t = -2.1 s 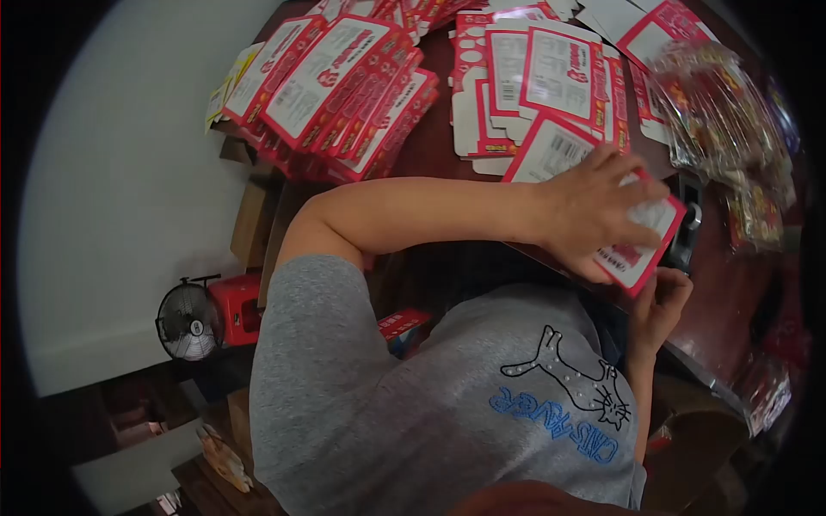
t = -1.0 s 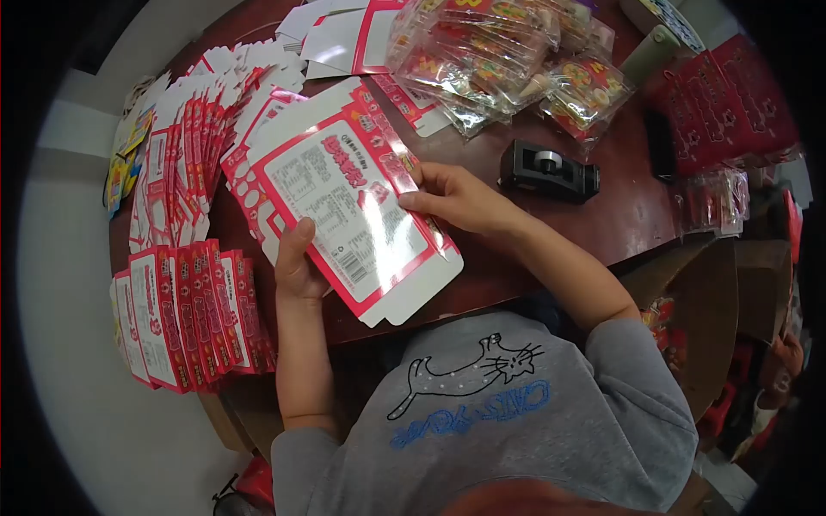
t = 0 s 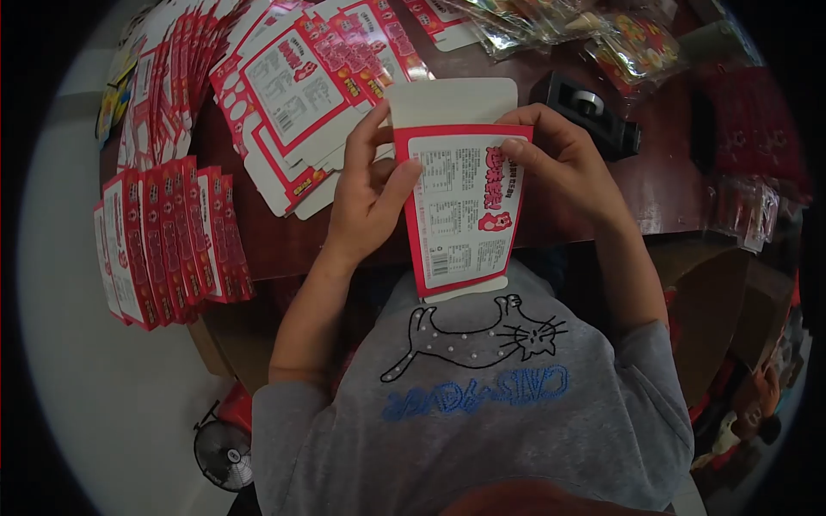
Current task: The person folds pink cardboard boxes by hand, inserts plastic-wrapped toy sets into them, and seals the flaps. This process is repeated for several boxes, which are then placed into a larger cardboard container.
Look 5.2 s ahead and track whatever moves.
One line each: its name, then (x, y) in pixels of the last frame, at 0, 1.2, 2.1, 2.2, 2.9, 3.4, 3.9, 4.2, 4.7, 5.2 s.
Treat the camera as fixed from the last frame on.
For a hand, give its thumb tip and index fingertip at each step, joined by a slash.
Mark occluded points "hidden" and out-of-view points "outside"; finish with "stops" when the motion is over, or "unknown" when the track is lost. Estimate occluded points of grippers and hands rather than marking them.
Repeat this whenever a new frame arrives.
pink cardboard toy box: (461, 206) (397, 179) (405, 247) (382, 250) (451, 242) (479, 281) (496, 283) (479, 246) (438, 207) (476, 227)
plastic-wrapped toy food set: (632, 49) (635, 52) (533, 220) (485, 210) (468, 142) hidden hidden hidden hidden hidden
black tape dispenser: (587, 114) (587, 114) (587, 114) (587, 114) (587, 114) (587, 114) (587, 114) (587, 114) (576, 123) (575, 126)
left hand: (414, 157)/(398, 110) (296, 156)/(287, 151) (395, 285)/(410, 205) (382, 293)/(382, 215) (456, 265)/(363, 177) (417, 193)/(416, 171) (457, 217)/(453, 201) (424, 156)/(403, 97) (465, 213)/(457, 129) (476, 253)/(528, 190)
right hand: (510, 143)/(498, 127) (655, 80)/(664, 44) (496, 191)/(497, 174) (473, 177)/(459, 152) (518, 229)/(561, 149) (537, 204)/(524, 176) (535, 207)/(527, 193) (610, 193)/(649, 133) (595, 154)/(610, 139) (608, 181)/(603, 178)

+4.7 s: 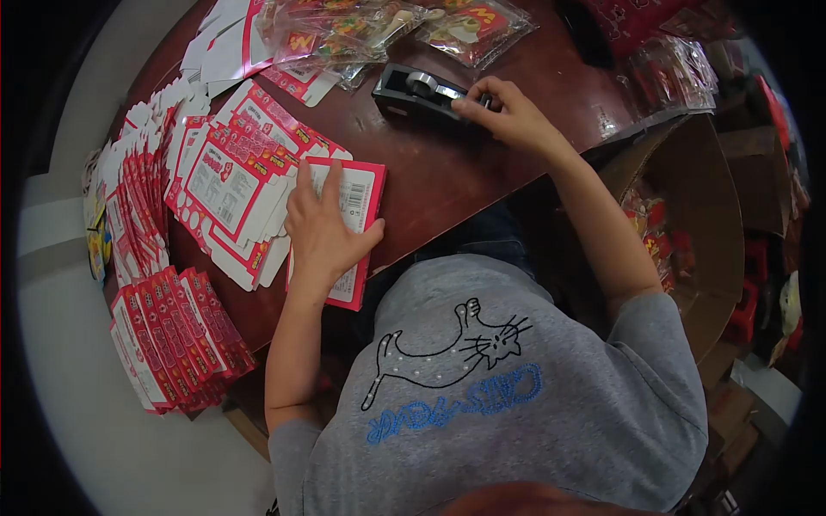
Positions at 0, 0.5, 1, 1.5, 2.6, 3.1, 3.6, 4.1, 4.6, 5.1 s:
pink cardboard toy box: (336, 230) (364, 229) (366, 231) (360, 230) (372, 213) (326, 223) (121, 361) (129, 365) stops
pink cardboard toy box: (227, 183) (227, 183) (227, 183) (227, 183) (227, 183) (227, 183) (222, 179) (257, 138) (268, 180) (356, 199)
left hand: (377, 226)/(334, 163) (393, 254)/(400, 178) (386, 264)/(415, 203) (380, 260)/(365, 183) (416, 263)/(432, 210) (392, 256)/(389, 202) (109, 329)/(96, 328) (208, 188)/(190, 182) (205, 226)/(233, 167) (326, 205)/(301, 189)
right hand: (461, 113)/(474, 93) (488, 129)/(486, 129) (432, 195)/(412, 177) (468, 115)/(477, 105) (451, 215)/(439, 185) (426, 184)/(426, 162) (244, 165)/(265, 110) (277, 154)/(293, 109) (323, 163)/(327, 149) (374, 202)/(371, 176)

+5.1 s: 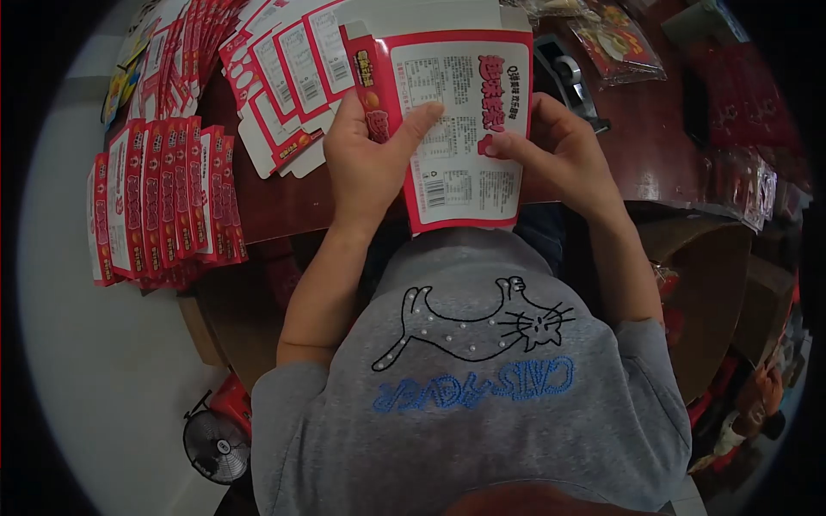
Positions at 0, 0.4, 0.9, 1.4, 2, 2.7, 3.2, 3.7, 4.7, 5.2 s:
pink cardboard toy box: (454, 129) (465, 157) (454, 177) (456, 183) (386, 121) (460, 142) (422, 141) (450, 120) (463, 186) (458, 200)
plastic-wrapped toy food set: (617, 46) (617, 46) (617, 46) (617, 46) (613, 43) (628, 72) (571, 72) hidden hidden hidden
left hand: (442, 116)/(408, 88) (439, 185)/(446, 164) (396, 126)/(385, 95) (410, 108)/(403, 97) (320, 137)/(316, 82) (472, 216)/(484, 105) (446, 197)/(405, 89) (485, 188)/(413, 72) (431, 115)/(414, 83) (412, 121)/(417, 105)
right hand: (496, 141)/(495, 115) (507, 94)/(512, 50) (501, 114)/(492, 83) (489, 94)/(491, 90) (634, 66)/(631, 28) (734, 106)/(723, 88) (652, 43)/(633, 28) (525, 119)/(553, 51) (532, 121)/(514, 83) (527, 139)/(514, 111)

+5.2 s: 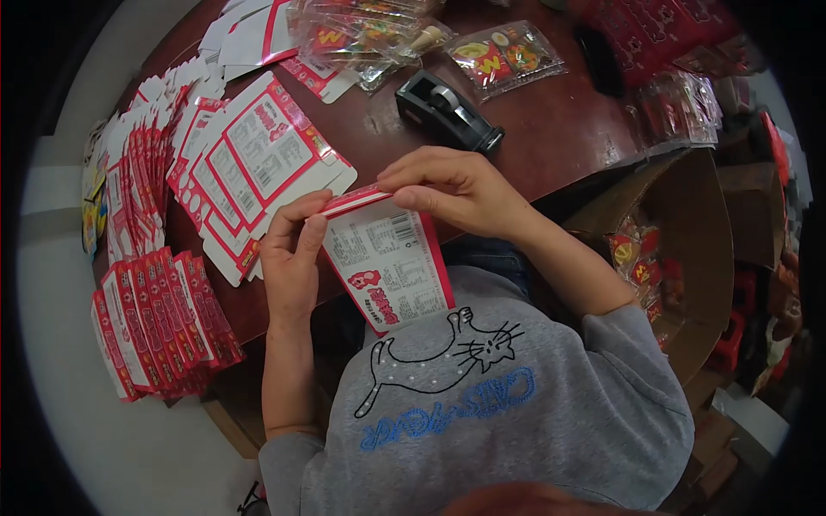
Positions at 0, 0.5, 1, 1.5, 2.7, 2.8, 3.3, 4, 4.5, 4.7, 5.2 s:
pink cardboard toy box: (387, 262) (324, 289) (235, 252) (280, 295) (366, 259) (344, 249) (343, 237) (364, 241) (340, 228) (352, 224) (361, 225)
plastic-wrapped toy food set: hidden (318, 240) (256, 219) (293, 213) hidden hidden hidden hidden hidden hidden hidden
black tape dispenser: (447, 114) (447, 114) (447, 114) (447, 114) (447, 114) (447, 114) (447, 114) (447, 114) (447, 114) (458, 121) (448, 131)
left hand: (313, 218)/(314, 201) (330, 293)/(291, 269) (318, 269)/(316, 279) (325, 262)/(263, 228) (347, 223)/(337, 209) (306, 196)/(287, 172) (379, 231)/(341, 174) (381, 278)/(422, 224) (338, 228)/(281, 175) (322, 307)/(326, 212) (380, 263)/(410, 206)
right hand: (404, 196)/(384, 176) (485, 112)/(427, 107) (460, 144)/(452, 105) (423, 211)/(408, 131) (426, 193)/(414, 176) (487, 124)/(478, 102) (495, 151)/(493, 148) (438, 211)/(423, 188) (484, 129)/(493, 119) (476, 137)/(474, 137) (509, 170)/(511, 165)

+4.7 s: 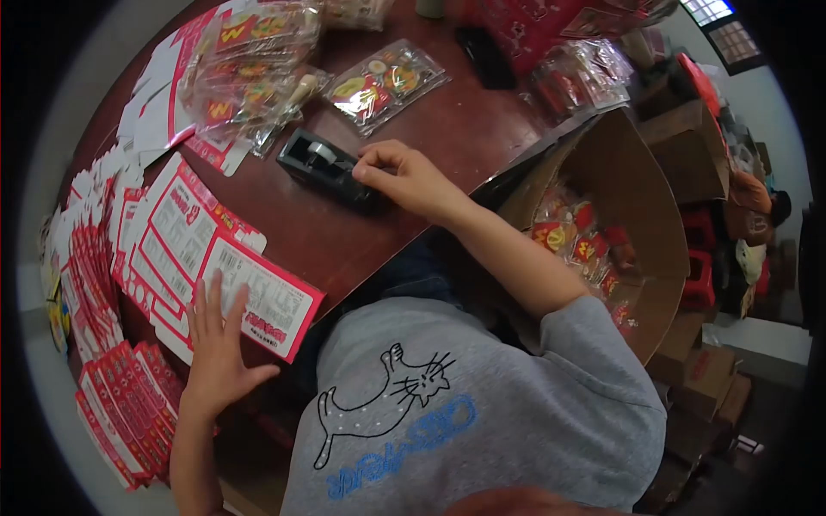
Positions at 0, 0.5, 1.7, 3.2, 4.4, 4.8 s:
pink cardboard toy box: (254, 297) (279, 286) (100, 438) (95, 430) stops
left hand: (264, 371)/(240, 286) (305, 319)/(315, 260) (94, 407)/(62, 389) (241, 302)/(219, 244) (240, 270)/(211, 229) (171, 250)/(144, 253)
right hand: (359, 177)/(359, 177) (399, 199)/(401, 193) (409, 157)/(412, 137) (599, 56)/(588, 55) (438, 97)/(418, 56) (424, 83)/(408, 65)

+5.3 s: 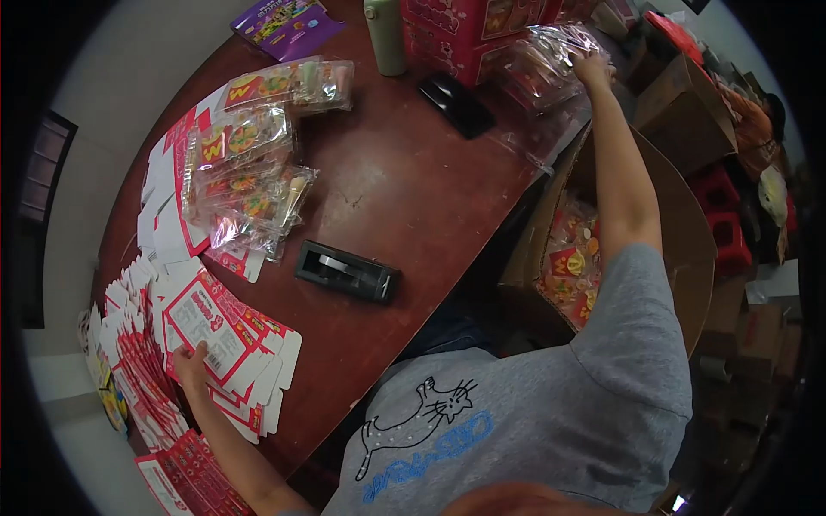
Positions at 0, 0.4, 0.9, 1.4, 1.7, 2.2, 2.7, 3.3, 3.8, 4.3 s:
pink cardboard toy box: (209, 329) (190, 333) (294, 377) (303, 377) (323, 405) (315, 403) (320, 415) (276, 384) (264, 376) (253, 400)
plastic-wrapped toy food set: (561, 52) (556, 55) (545, 66) stops
plastic-wrapped toy food set: (243, 137) (243, 137) (243, 137) (243, 137) (243, 137) (243, 137) (243, 137) (243, 137) (224, 164) (299, 234)
left hand: (202, 344)/(190, 345) (173, 355)/(170, 343) (278, 413)/(282, 350) (313, 394)/(311, 374) (302, 412)/(280, 388) (267, 388)/(263, 370) (266, 385)/(265, 378) (231, 404)/(227, 405) (293, 407)/(275, 344) (303, 400)/(213, 391)
right hand: (571, 55)/(588, 52) (567, 46)/(597, 40) (329, 353)/(316, 313) (321, 369)/(308, 333) (302, 350)/(288, 325) (291, 344)/(281, 325) (291, 364)/(289, 355) (222, 231)/(204, 200) (196, 179)/(195, 164) (308, 257)/(300, 222)

